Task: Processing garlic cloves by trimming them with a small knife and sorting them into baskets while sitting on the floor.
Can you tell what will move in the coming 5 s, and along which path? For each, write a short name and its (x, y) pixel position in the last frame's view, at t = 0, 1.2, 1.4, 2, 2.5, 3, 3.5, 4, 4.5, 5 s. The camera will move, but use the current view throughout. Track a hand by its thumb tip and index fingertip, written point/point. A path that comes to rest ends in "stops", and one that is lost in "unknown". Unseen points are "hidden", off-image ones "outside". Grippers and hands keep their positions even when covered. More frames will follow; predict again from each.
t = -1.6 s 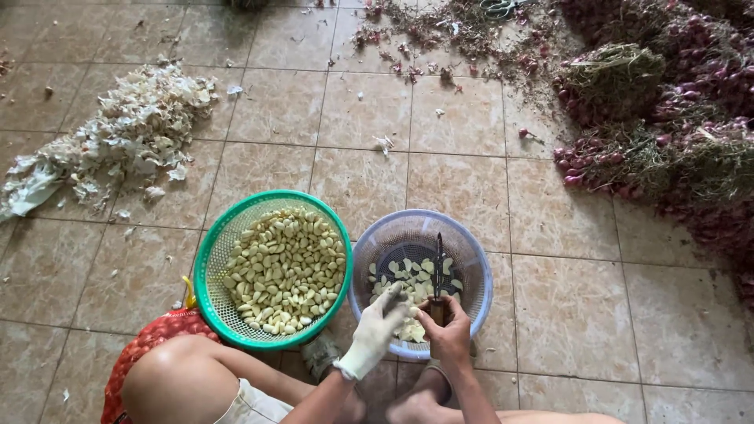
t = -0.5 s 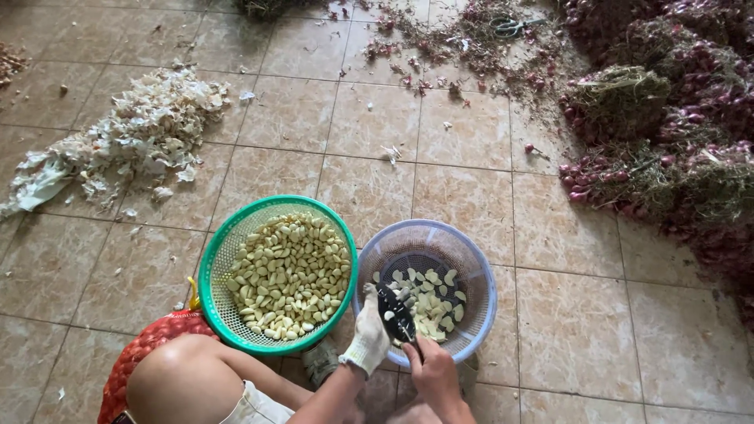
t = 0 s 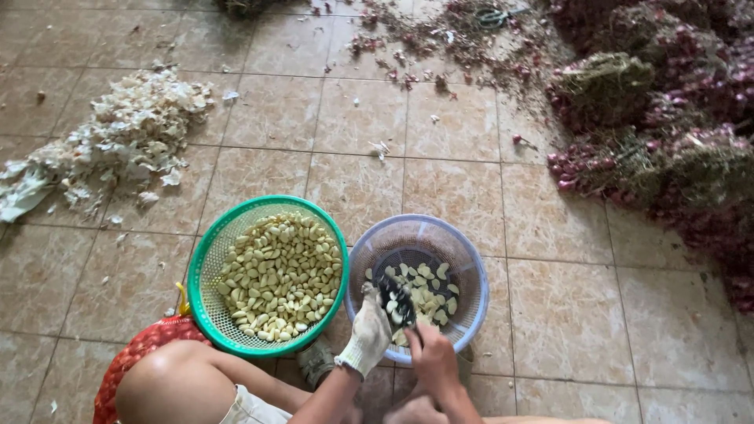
black-bladed slicing knife: (401, 309) (406, 305) (410, 305) (405, 303) (418, 292) (418, 293) (428, 290) (424, 290) (418, 284) (430, 285)
peeled garlic clove: hidden hidden hidden hidden hidden hidden hidden hidden (394, 310) (422, 310)
left hand: (368, 288)/(392, 281) (375, 287)/(391, 286) (375, 283)/(398, 283) (387, 288)/(399, 288) (397, 295)/(407, 309) (409, 306)/(411, 303) (338, 268)/(340, 259) (314, 278)/(318, 280) (395, 309)/(396, 298) (413, 316)/(416, 303)
right hand: (407, 333)/(409, 341) (413, 331)/(413, 339) (414, 327)/(420, 334) (411, 328)/(420, 335) (423, 314)/(431, 312) (423, 319)/(434, 301) (431, 317)/(443, 300) (427, 318)/(439, 300) (409, 318)/(418, 307) (420, 318)/(430, 309)

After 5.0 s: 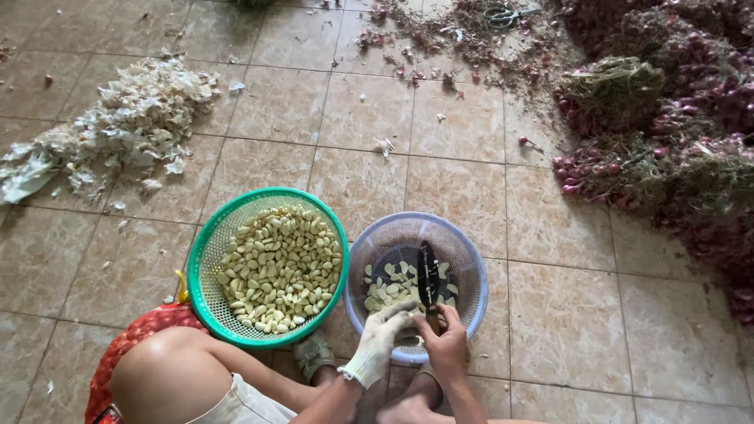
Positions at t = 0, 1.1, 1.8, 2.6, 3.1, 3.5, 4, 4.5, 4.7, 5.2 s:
black-bladed slicing knife: (429, 284) (407, 310) (416, 296) (409, 297) (406, 298) (414, 295) (419, 292) stops
left hand: (410, 314)/(415, 301) (377, 289)/(397, 283) (381, 292)/(403, 286) (381, 288)/(401, 286) (380, 283)/(408, 289) (409, 288)/(401, 305) (408, 301)/(405, 289) (387, 299)/(389, 283) (332, 262)/(330, 252) (315, 269)/(310, 263)
right hand: (418, 317)/(428, 308) (410, 333)/(412, 341) (417, 318)/(421, 324) (417, 319)/(424, 333) (415, 322)/(423, 332) (420, 320)/(432, 304) (423, 321)/(434, 303) (429, 322)/(438, 304) (425, 320)/(436, 302) (420, 320)/(434, 302)

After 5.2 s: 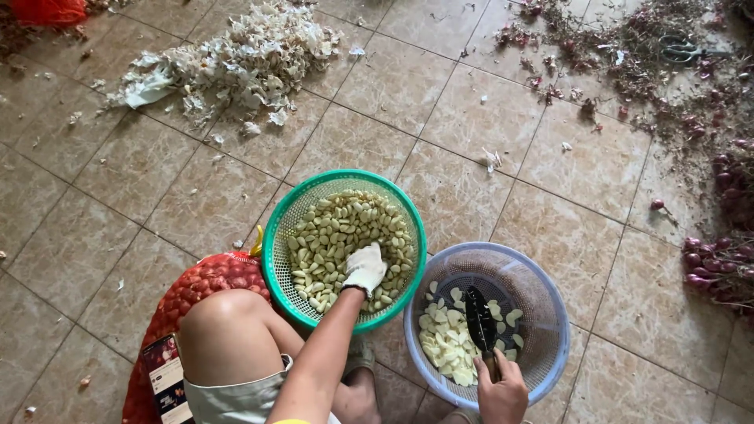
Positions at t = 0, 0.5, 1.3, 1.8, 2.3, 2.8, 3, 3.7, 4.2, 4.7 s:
black-bladed slicing knife: (482, 327) (481, 327) (487, 320) (501, 333) (479, 342) (464, 339) (462, 342) (458, 348) (470, 344) (467, 342)
peeled garlic clove: hidden hidden hidden (480, 368) (453, 330) hidden hidden hidden hidden hidden
left hand: (377, 261)/(374, 252) (377, 256)/(372, 250) (403, 264)/(399, 269) (481, 370)/(482, 345) (433, 313)/(459, 317) (436, 313)/(464, 318) (433, 314)/(456, 312) (438, 308)/(465, 307) (443, 308)/(469, 310) (448, 305)/(471, 308)
right hand: (475, 359)/(495, 347) (474, 358)/(494, 347) (473, 352)/(488, 344) (476, 368)/(488, 357) (474, 376)/(475, 380) (465, 369)/(464, 379) (462, 373)/(462, 383) (461, 379)/(457, 390) (467, 375)/(464, 386) (466, 375)/(465, 381)

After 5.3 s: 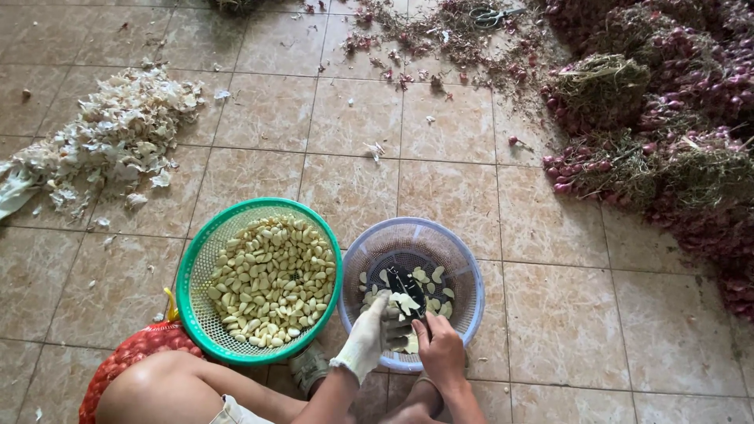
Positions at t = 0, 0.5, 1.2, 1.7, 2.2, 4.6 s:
left hand: (387, 291)/(399, 312) (409, 305)/(394, 295) (279, 252)/(270, 244) (270, 247)/(267, 240) (326, 284)/(316, 270) (372, 296)/(397, 291)
right hand: (415, 323)/(421, 316) (415, 325)/(424, 307) (420, 320)/(431, 305) (417, 318)/(430, 305) (422, 321)/(436, 310) (407, 330)/(407, 344)

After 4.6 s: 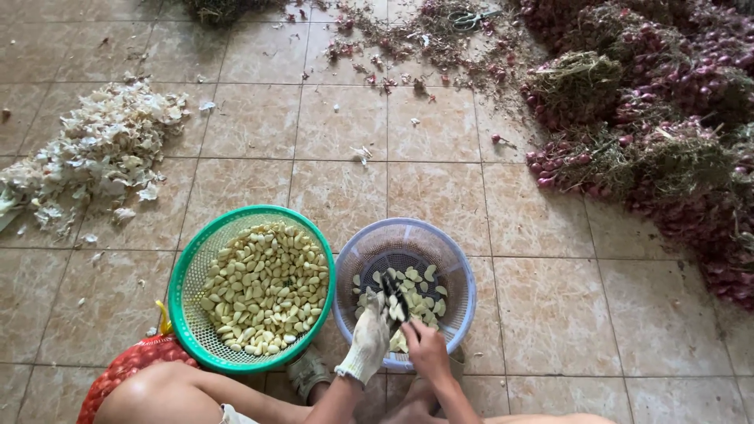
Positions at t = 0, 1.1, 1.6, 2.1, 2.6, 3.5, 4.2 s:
black-bladed slicing knife: (398, 303) (400, 302) (397, 303) (401, 299) (415, 291) (410, 293) (397, 311)
left hand: (366, 295)/(391, 290) (365, 294)/(388, 288) (366, 289)/(393, 288) (398, 307)/(400, 303) (338, 293)/(341, 286) (249, 285)/(252, 284) (363, 286)/(377, 282)
right hand: (403, 327)/(404, 341) (404, 329)/(403, 340) (405, 327)/(412, 338) (407, 328)/(417, 309) (419, 324)/(430, 304) (413, 325)/(425, 307) (404, 346)/(410, 331)

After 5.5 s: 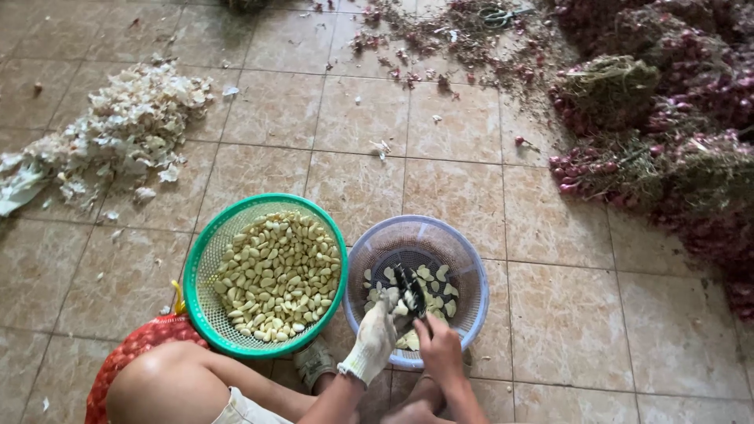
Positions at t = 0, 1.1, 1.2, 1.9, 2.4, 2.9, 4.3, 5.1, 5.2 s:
black-bladed slicing knife: (413, 299) (404, 308) (409, 306) (416, 301) (421, 299) (427, 302) (419, 296) (428, 300) (429, 303)
left hand: (384, 294)/(402, 289) (379, 282)/(402, 278) (377, 282)/(400, 278) (386, 288)/(404, 285) (405, 298)/(403, 288) (396, 296)/(398, 288) (409, 299)/(410, 289) (282, 266)/(278, 260) (266, 275)/(264, 275)
right hand: (414, 328)/(411, 333) (407, 339)/(412, 341) (410, 334)/(416, 336) (419, 333)/(431, 319) (425, 331)/(438, 314) (424, 332)/(439, 319) (425, 329)/(435, 310) (440, 334)/(443, 311) (441, 331)/(444, 309)

